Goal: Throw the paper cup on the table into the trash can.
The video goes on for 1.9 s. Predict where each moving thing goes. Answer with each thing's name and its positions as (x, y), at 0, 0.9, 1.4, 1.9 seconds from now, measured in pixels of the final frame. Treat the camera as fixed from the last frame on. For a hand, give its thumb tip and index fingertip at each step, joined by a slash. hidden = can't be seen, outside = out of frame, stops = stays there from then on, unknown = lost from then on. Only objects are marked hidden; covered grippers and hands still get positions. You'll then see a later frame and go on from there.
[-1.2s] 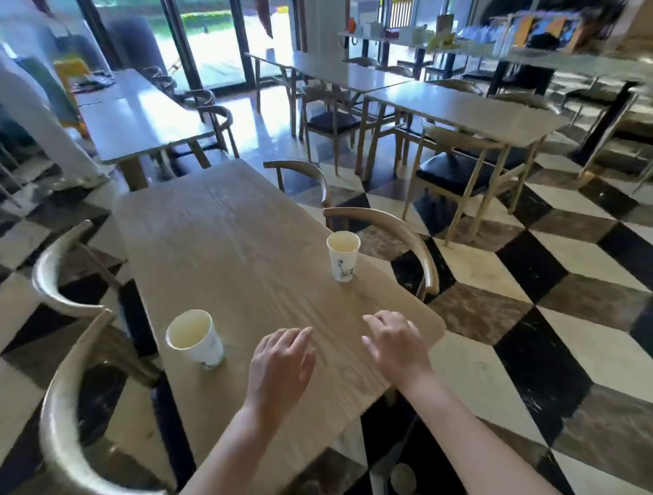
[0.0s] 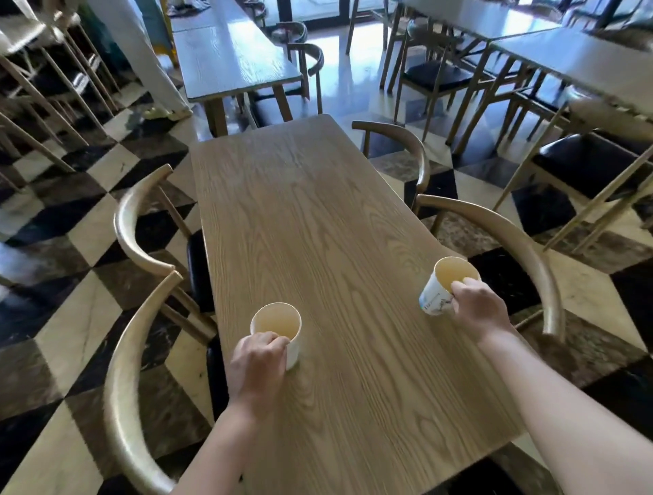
white paper cup: (278, 333) outside outside (508, 494)
white printed paper cup: (446, 285) outside outside outside
left hand: (278, 364)/(282, 363) outside outside outside
right hand: (460, 295)/(463, 297) outside outside outside

